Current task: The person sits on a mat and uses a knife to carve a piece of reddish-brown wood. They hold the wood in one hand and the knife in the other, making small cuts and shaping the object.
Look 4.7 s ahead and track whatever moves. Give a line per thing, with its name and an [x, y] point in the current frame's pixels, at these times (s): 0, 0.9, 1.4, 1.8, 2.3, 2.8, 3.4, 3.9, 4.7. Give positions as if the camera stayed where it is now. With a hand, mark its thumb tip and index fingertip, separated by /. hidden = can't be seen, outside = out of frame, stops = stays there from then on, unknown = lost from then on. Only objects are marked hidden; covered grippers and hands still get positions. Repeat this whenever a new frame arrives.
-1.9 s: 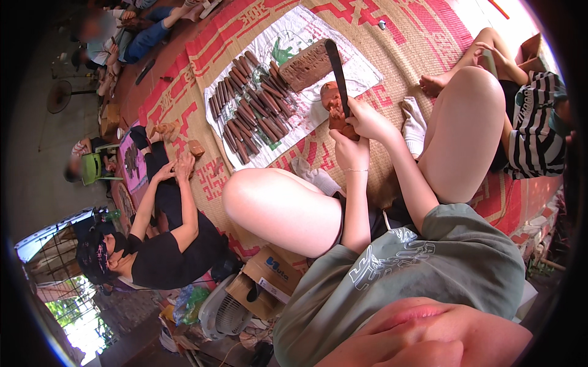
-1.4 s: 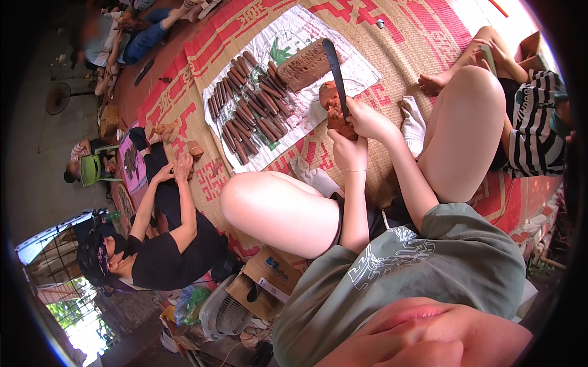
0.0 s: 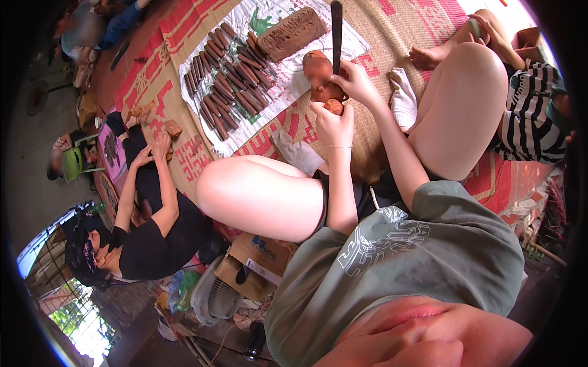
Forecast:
left hand: [345, 104]/[322, 103] [346, 105]/[320, 103] [350, 105]/[320, 98] [347, 106]/[323, 90] [348, 106]/[329, 100] stops

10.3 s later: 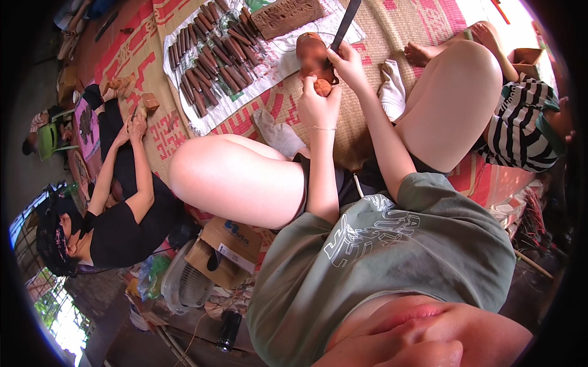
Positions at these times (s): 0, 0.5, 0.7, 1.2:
long dark carving knife: [345, 25] [349, 24] [351, 23] outside
left hand: [337, 86]/[317, 80] [336, 86]/[315, 77] [334, 84]/[314, 75] [329, 74]/[311, 70]
right hand: [329, 50]/[329, 49] [331, 49]/[333, 49] [333, 47]/[337, 47] outside

